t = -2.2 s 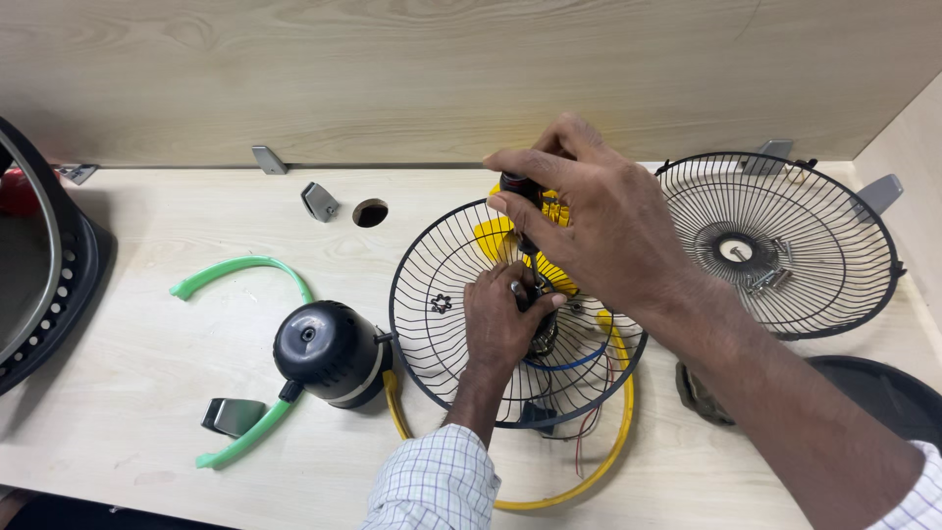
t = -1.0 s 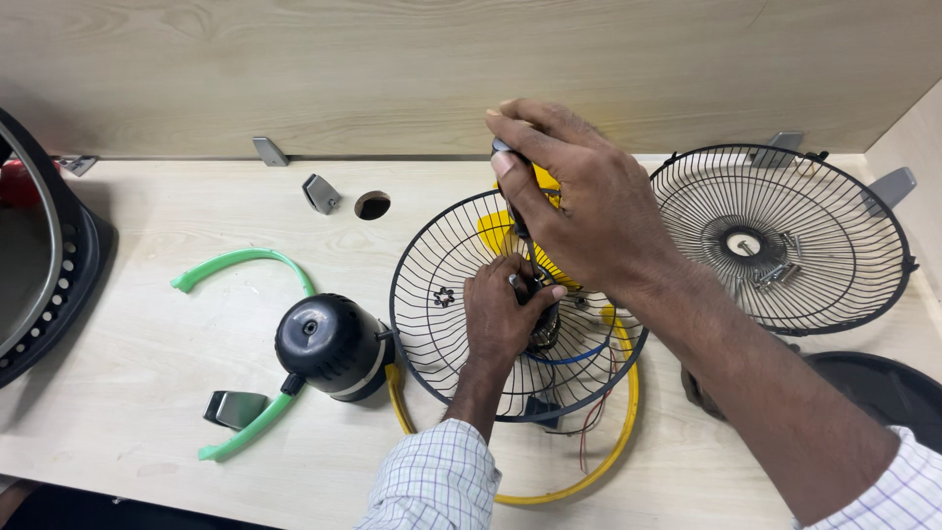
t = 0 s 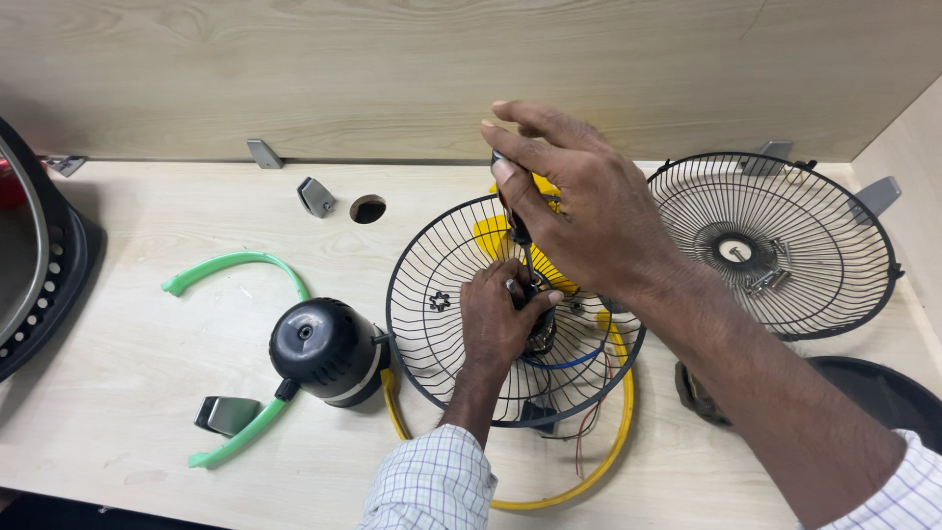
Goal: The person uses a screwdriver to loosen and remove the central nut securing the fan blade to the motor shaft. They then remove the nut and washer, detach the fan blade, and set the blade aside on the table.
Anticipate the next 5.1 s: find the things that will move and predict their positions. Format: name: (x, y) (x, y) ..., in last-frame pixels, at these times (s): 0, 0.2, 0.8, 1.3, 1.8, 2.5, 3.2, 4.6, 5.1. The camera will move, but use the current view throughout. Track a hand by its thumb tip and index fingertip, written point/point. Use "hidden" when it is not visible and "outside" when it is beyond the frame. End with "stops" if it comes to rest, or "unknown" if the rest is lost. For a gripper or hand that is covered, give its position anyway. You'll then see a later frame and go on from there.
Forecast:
red and black screwdriver: (518, 222) (515, 228) (530, 219) (531, 216) (517, 219) (523, 213) (595, 242) (543, 227) (526, 229)
left hand: (564, 301)/(530, 284) (563, 302)/(530, 286) (563, 302)/(529, 286) (561, 299)/(529, 281) (564, 299)/(528, 276) (561, 295)/(530, 278) (536, 311)/(531, 287) (524, 321)/(531, 284) (520, 331)/(524, 281)
right hand: (504, 170)/(489, 134) (488, 191)/(482, 156) (498, 191)/(507, 152) (502, 185)/(511, 151) (479, 191)/(483, 147) (516, 219)/(510, 157) (600, 245)/(635, 182) (522, 202)/(560, 166) (520, 198)/(542, 174)

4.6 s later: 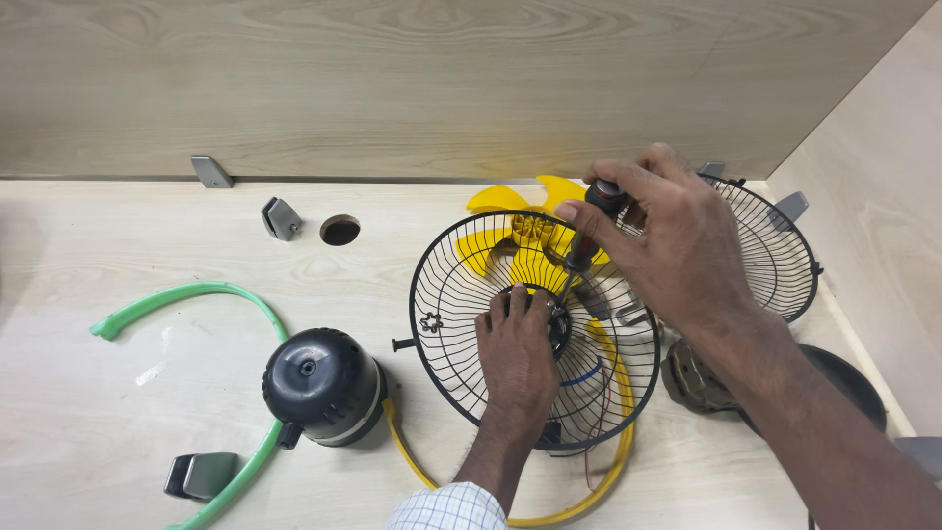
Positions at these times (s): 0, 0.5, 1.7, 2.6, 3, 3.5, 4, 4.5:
red and black screwdriver: (587, 240) (576, 243) (606, 250) (607, 245) (592, 244) (573, 242) stops
right hand: (570, 217)/(597, 181) (574, 213)/(587, 189) (612, 227)/(627, 199) (633, 205)/(622, 149) (607, 215)/(592, 162) (580, 197)/(567, 154) (595, 198)/(579, 165) (589, 216)/(576, 176)

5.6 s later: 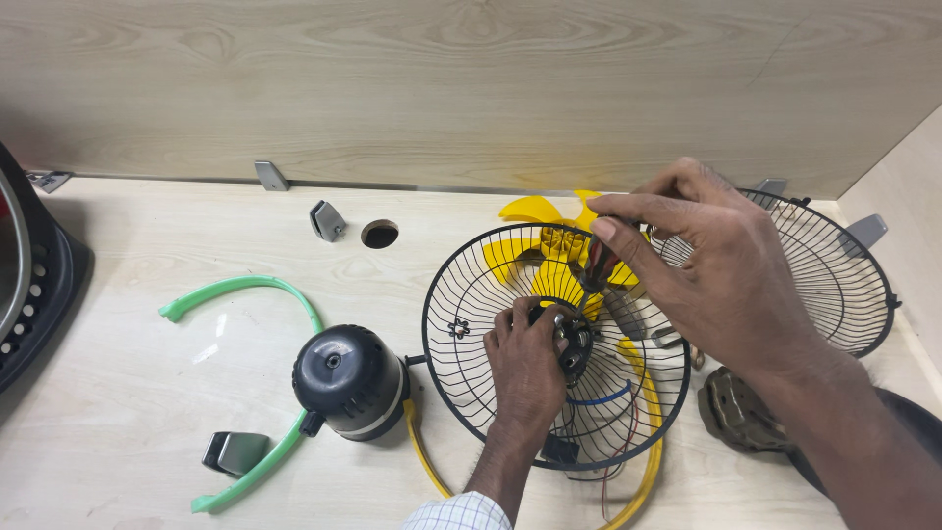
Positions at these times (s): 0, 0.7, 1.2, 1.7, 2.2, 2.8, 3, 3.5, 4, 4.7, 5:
right hand: (610, 236)/(605, 210) (622, 239)/(615, 195) (622, 238)/(615, 185) (616, 228)/(627, 191) (602, 220)/(609, 187) (616, 199)/(613, 167) (617, 209)/(616, 168) (618, 225)/(620, 190) (610, 213)/(615, 179) (613, 222)/(614, 191) (618, 225)/(601, 188)

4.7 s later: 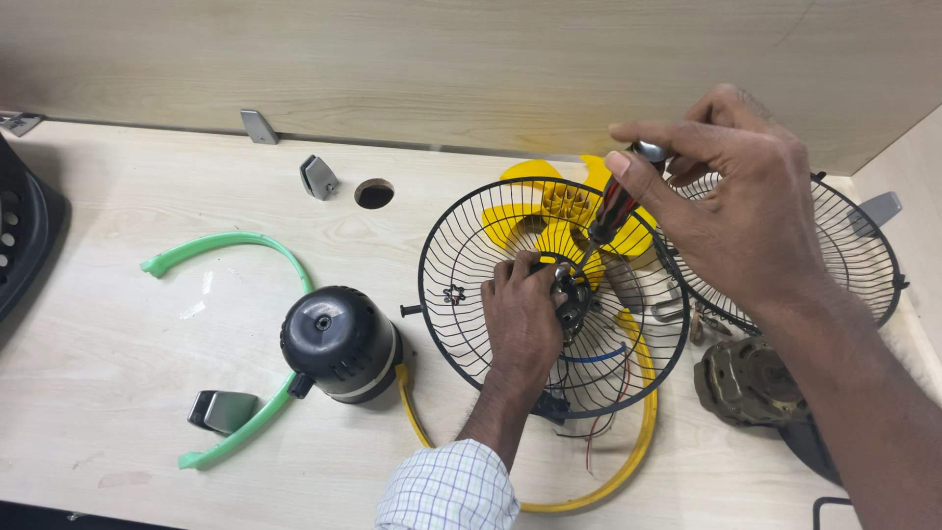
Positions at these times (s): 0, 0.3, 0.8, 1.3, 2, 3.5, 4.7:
red and black screwdriver: (611, 212) (606, 213) (598, 213) (599, 209) (605, 212) (651, 239) (617, 238)
right hand: (624, 169)/(627, 137) (631, 169)/(616, 129) (617, 174)/(604, 136) (614, 175)/(613, 110) (614, 174)/(614, 128) (676, 239)/(678, 218) (626, 188)/(641, 193)

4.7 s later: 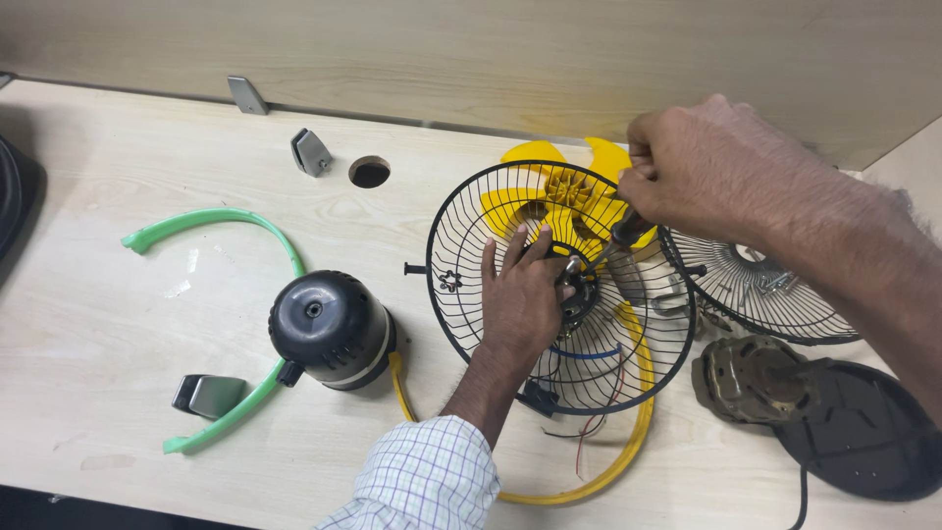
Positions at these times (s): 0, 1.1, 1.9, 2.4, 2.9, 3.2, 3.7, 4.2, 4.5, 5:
red and black screwdriver: (629, 228) (612, 216) (633, 231) (623, 230) (623, 229) (621, 229) (633, 224) (618, 226) (611, 226) (619, 226)
left hand: (571, 293)/(571, 269) (587, 300)/(573, 261) (585, 301)/(569, 256) (586, 298)/(572, 258) (586, 299)/(572, 259) (586, 301)/(572, 261) (585, 302)/(570, 263) (592, 309)/(573, 262) (595, 307)/(573, 254) (658, 250)/(620, 200)
right hand: (642, 176)/(656, 181) (590, 151)/(642, 150) (643, 193)/(697, 191) (634, 190)/(679, 167) (628, 184)/(676, 164) (623, 189)/(640, 148) (645, 181)/(657, 132) (605, 220)/(635, 186) (606, 200)/(635, 187) (600, 193)/(641, 163)

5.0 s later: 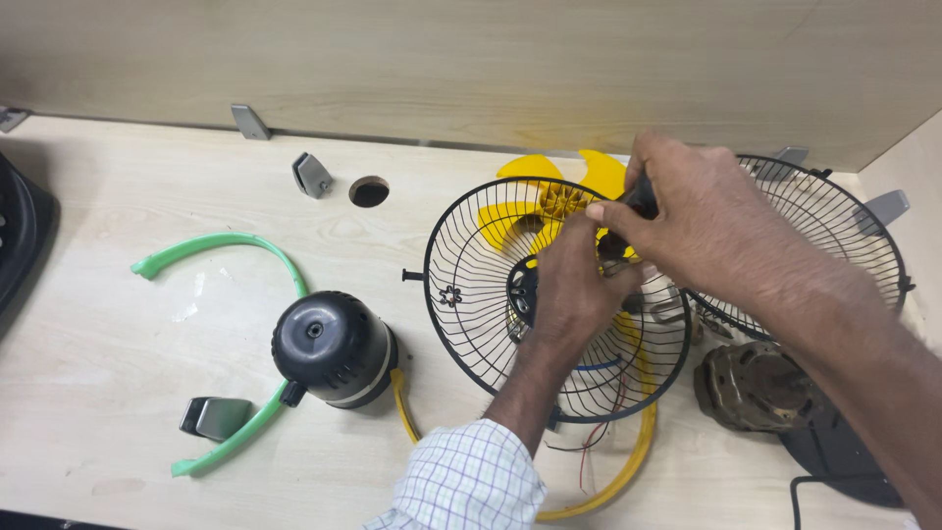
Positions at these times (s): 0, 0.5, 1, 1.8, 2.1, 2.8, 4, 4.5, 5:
left hand: (656, 262)/(616, 213) (648, 231)/(641, 221) (657, 282)/(621, 250) (594, 326)/(578, 270) (587, 304)/(579, 273) (585, 301)/(573, 277) (587, 301)/(579, 271) (591, 295)/(579, 279) (588, 294)/(578, 282)
right hand: (593, 209)/(632, 178) (597, 216)/(588, 181) (622, 252)/(632, 208) (597, 209)/(636, 173) (619, 211)/(635, 186) (626, 205)/(639, 167) (604, 217)/(661, 200) (595, 214)/(624, 199) (593, 205)/(629, 173)

